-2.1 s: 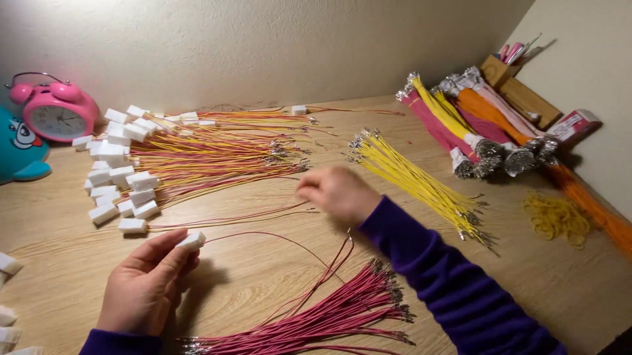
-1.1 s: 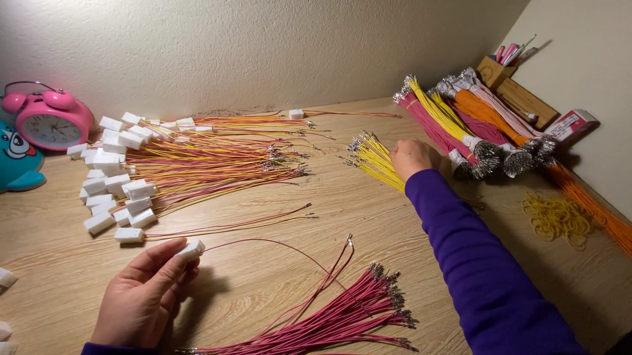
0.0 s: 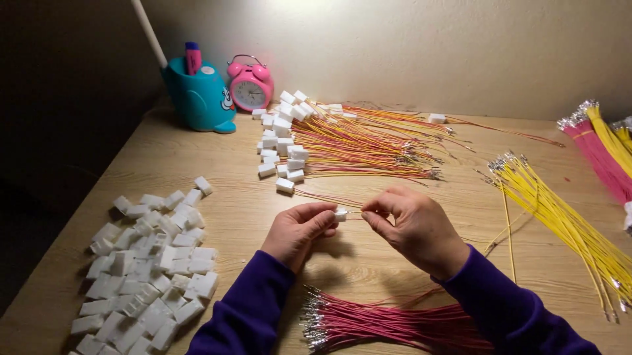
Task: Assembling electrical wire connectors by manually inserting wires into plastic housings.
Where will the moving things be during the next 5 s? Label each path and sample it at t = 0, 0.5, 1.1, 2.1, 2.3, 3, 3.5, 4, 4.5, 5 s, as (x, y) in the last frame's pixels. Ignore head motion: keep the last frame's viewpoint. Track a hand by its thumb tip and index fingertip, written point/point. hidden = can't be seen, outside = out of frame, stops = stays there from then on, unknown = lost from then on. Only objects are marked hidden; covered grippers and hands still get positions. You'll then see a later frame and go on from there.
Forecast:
yellow wire: (468, 244) (455, 238) (453, 239) (445, 237) (444, 237) (441, 236) (440, 234) (439, 235) (439, 233) (444, 233)
right hand: (365, 215)/(362, 212) (348, 214)/(346, 216) (358, 212)/(360, 213) (353, 216)/(354, 219) (354, 214)/(354, 217) (354, 213)/(353, 216) (353, 215)/(356, 219) (353, 213)/(355, 218) (352, 213)/(356, 218) (357, 212)/(359, 215)

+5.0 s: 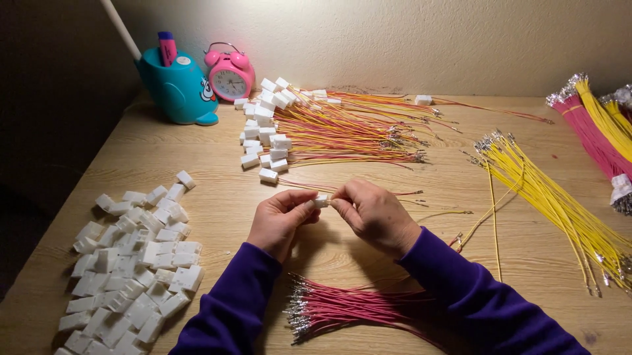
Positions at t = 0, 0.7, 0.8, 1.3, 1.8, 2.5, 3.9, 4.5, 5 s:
white connector housing with red wire: (321, 201) (321, 199) (321, 199) (324, 195) (279, 179) (259, 193) stops
yellow wire: (426, 217) (418, 219) (417, 221) (410, 217) (350, 194) (335, 198) stops
white connector housing: (186, 179) (186, 179) (186, 179) (186, 179) (186, 179) (186, 179) (343, 243) (297, 211) (260, 200)
red wire: hidden hidden hidden hidden hidden hidden hidden (361, 258) (349, 248)
left hand: (317, 204)/(316, 192) (317, 201)/(317, 190) (317, 202)/(317, 190) (321, 197)/(320, 187) (277, 180)/(278, 169) (226, 172)/(229, 155) (347, 256)/(350, 256) (305, 229)/(317, 224) (311, 245)/(306, 248)
right hand: (337, 200)/(340, 203) (335, 198)/(338, 201) (336, 199)/(337, 200) (337, 201)/(333, 194) (389, 197)/(380, 203) (390, 177)/(392, 173) (370, 316)/(380, 305) (369, 261)/(378, 264) (368, 257)/(368, 256)

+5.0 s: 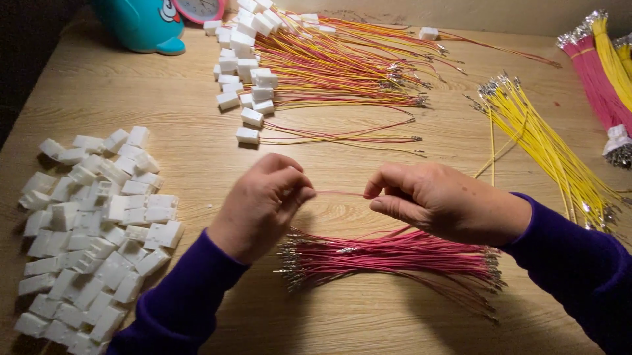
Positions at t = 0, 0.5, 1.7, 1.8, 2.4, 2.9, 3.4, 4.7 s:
white connector housing: (252, 140) (202, 124) (310, 128) (316, 129) (335, 127) (330, 129) (312, 119) (320, 123)
red wire: (355, 194) (336, 159) (409, 135) (409, 137) (400, 140) (398, 139) (411, 137) (440, 146)
left hand: (313, 191)/(308, 195) (231, 147)/(232, 147) (318, 133)/(308, 116) (324, 136)/(314, 119) (328, 143)/(324, 118) (323, 134)/(325, 125) (308, 124)/(307, 109) (313, 127)/(312, 118)
right hand: (375, 204)/(374, 202) (438, 209)/(424, 200) (346, 116)/(340, 113) (341, 118)/(336, 114) (342, 116)/(340, 117) (342, 119)/(339, 120) (349, 115)/(343, 120) (343, 122)/(345, 122)

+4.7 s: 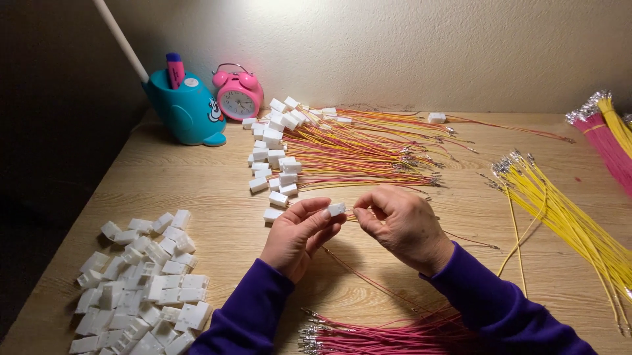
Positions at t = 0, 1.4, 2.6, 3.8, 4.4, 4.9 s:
white connector housing: (336, 209) (336, 215) (310, 201) (321, 208) stops
red wire: (449, 234) (440, 232) (353, 283) (379, 270) stops
yellow wire: hidden hidden hidden (426, 190) (451, 224) (438, 207)
left hand: (329, 212)/(329, 202) (329, 216)/(329, 206) (300, 207)/(301, 195) (319, 212)/(316, 201) stops
right hand: (356, 209)/(358, 210) (349, 215)/(347, 218) (519, 196)/(555, 227) (372, 190)/(367, 189) (353, 206)/(352, 206) (351, 206)/(354, 209)

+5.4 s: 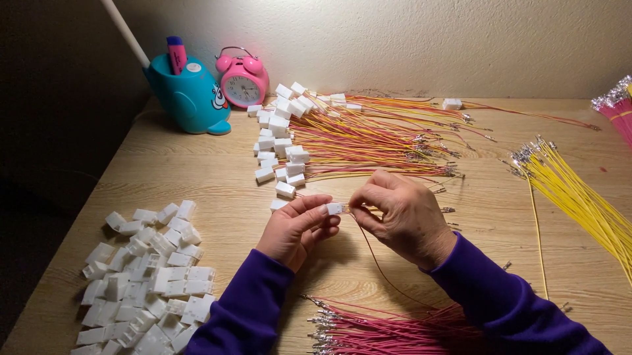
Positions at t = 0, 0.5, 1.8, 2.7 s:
white connector housing: (334, 208) (338, 213) (305, 189) (311, 190)
red wire: (384, 274) (372, 273) (377, 211) (421, 206)
yellow wire: (434, 184) (432, 183) (371, 207) (420, 219)
left hand: (327, 209)/(329, 201) (330, 213)/(331, 204) (299, 188)/(294, 170) (306, 190)/(305, 181)
right hand: (350, 205)/(355, 209) (351, 209)/(354, 213) (369, 211)/(364, 212) (434, 239)/(431, 243)

